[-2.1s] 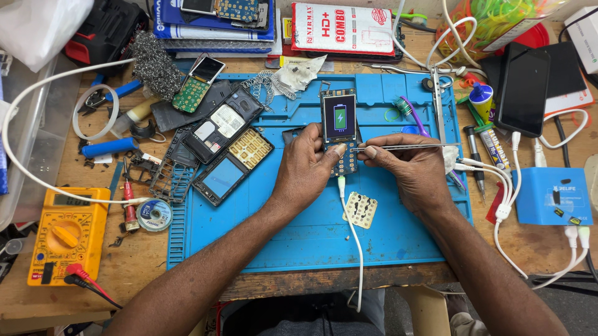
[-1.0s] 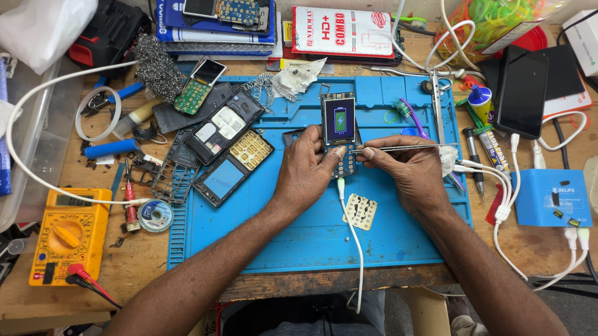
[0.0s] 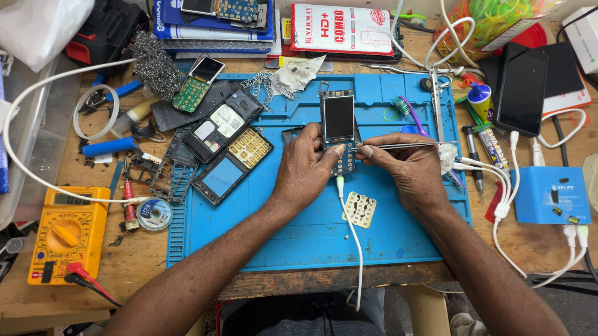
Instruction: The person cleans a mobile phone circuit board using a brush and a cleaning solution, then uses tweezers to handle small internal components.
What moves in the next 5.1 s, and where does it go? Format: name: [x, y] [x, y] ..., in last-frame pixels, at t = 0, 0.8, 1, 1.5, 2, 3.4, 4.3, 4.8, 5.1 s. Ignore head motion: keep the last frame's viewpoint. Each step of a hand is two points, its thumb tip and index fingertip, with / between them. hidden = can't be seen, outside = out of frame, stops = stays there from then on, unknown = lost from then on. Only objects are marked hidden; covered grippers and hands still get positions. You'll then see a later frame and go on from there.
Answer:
phone circuit board with screen: [339, 133] [338, 133] [338, 133] [339, 134] [337, 133] [338, 133] [336, 132] [336, 126] [323, 99]
metal tweezers: [406, 145] [405, 145] [405, 146] [404, 146] [402, 147] [402, 159] [415, 128] [404, 159] [404, 159]
white charging cable with green plug: [359, 247] [359, 247] [359, 247] [359, 247] [359, 247] [359, 247] [359, 247] [365, 243] [415, 250]
left hand: [341, 146]/[336, 140] [341, 147]/[334, 141] [341, 146]/[334, 139] [340, 147]/[334, 140] [340, 148]/[334, 142] [341, 146]/[339, 139] [341, 145]/[342, 132] [341, 141]/[340, 131] [327, 116]/[325, 93]
right hand: [367, 152]/[365, 143] [366, 152]/[364, 142] [366, 153]/[364, 143] [366, 153]/[364, 143] [365, 153]/[363, 144] [367, 158]/[365, 149] [395, 147]/[409, 113] [354, 179]/[350, 194] [432, 206]/[433, 200]

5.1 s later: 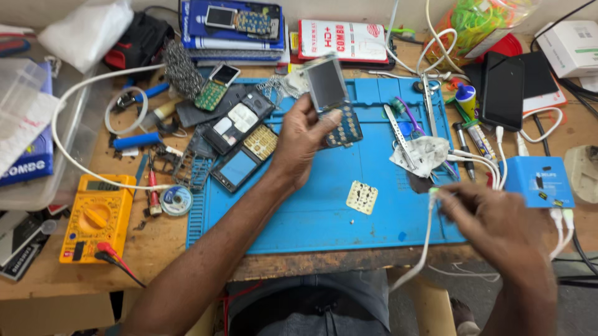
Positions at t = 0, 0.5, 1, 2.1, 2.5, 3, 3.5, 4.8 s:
phone circuit board with screen: [333, 101] [374, 127] [381, 138] [376, 150] [359, 153] [373, 162] [348, 206] [348, 200]
white charging cable with green plug: [427, 243] [369, 310] stops
black phone housing frame: hidden [369, 124] [376, 135] [371, 147] [353, 149] [305, 161] [329, 162] [291, 147]
left hand: [337, 115]/[335, 96] [381, 152]/[373, 102] [388, 176]/[384, 125] [367, 142]/[351, 102] [366, 141]/[361, 108] [329, 108]/[327, 98] [345, 179]/[342, 159] [331, 215]/[337, 183]
right hand: [442, 200]/[443, 195] [381, 130]/[396, 86] [390, 145]/[394, 99] [385, 140]/[386, 103] [364, 154]/[371, 115] [389, 144]/[391, 125] [343, 240]/[326, 224] [425, 196]/[430, 187]

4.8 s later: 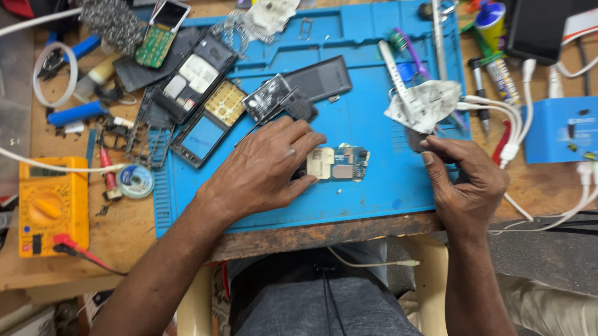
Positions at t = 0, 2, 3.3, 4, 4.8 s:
phone circuit board with screen: [331, 163] [282, 242] stops
purple toothbrush: [424, 73] hidden outside [177, 200] [403, 145]
left hand: [311, 181]/[319, 143] outside [53, 234]/outside outside unknown
right hand: [425, 152]/[432, 142] [389, 147]/[392, 107] outside [171, 239]/[102, 158] [395, 147]/[387, 129]

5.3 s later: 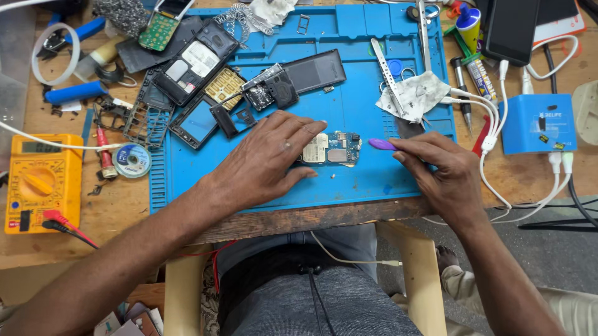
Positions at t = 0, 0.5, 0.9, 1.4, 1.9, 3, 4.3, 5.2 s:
phone circuit board with screen: [325, 148] [320, 147] [317, 147] [314, 147] [314, 147] [313, 147] [316, 146] [313, 143]
purple toothbrush: [416, 151] [392, 150] [392, 150] [390, 150] [387, 151] [386, 142] [397, 170] [402, 176]
left hand: [314, 177]/[325, 122] [312, 169]/[320, 127] [311, 169]/[318, 127] stops
right hand: [396, 156]/[395, 137] [368, 156]/[359, 144] [366, 152]/[356, 140] [365, 153]/[353, 141] [363, 154]/[352, 142] [357, 145]/[352, 135] [369, 162]/[369, 151] [373, 155]/[374, 144]

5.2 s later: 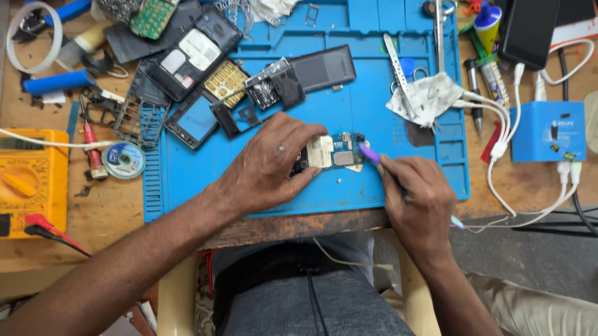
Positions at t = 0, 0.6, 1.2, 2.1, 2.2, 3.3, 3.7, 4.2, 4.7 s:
purple toothbrush: [410, 187] [405, 158] [393, 151] [426, 135] [421, 138] [386, 116] stops
left hand: [317, 172]/[325, 133] [315, 171]/[325, 134] [315, 170]/[324, 132] [317, 170]/[322, 148] [318, 172]/[321, 153] [322, 171]/[327, 150] stops
right hand: [380, 162]/[382, 151] [374, 158]/[365, 147] [373, 162]/[356, 149] [400, 136]/[396, 120] [403, 137]/[401, 121] [357, 165]/[355, 157] [357, 169]/[360, 163] [358, 173]/[358, 163] [355, 166]/[361, 163]

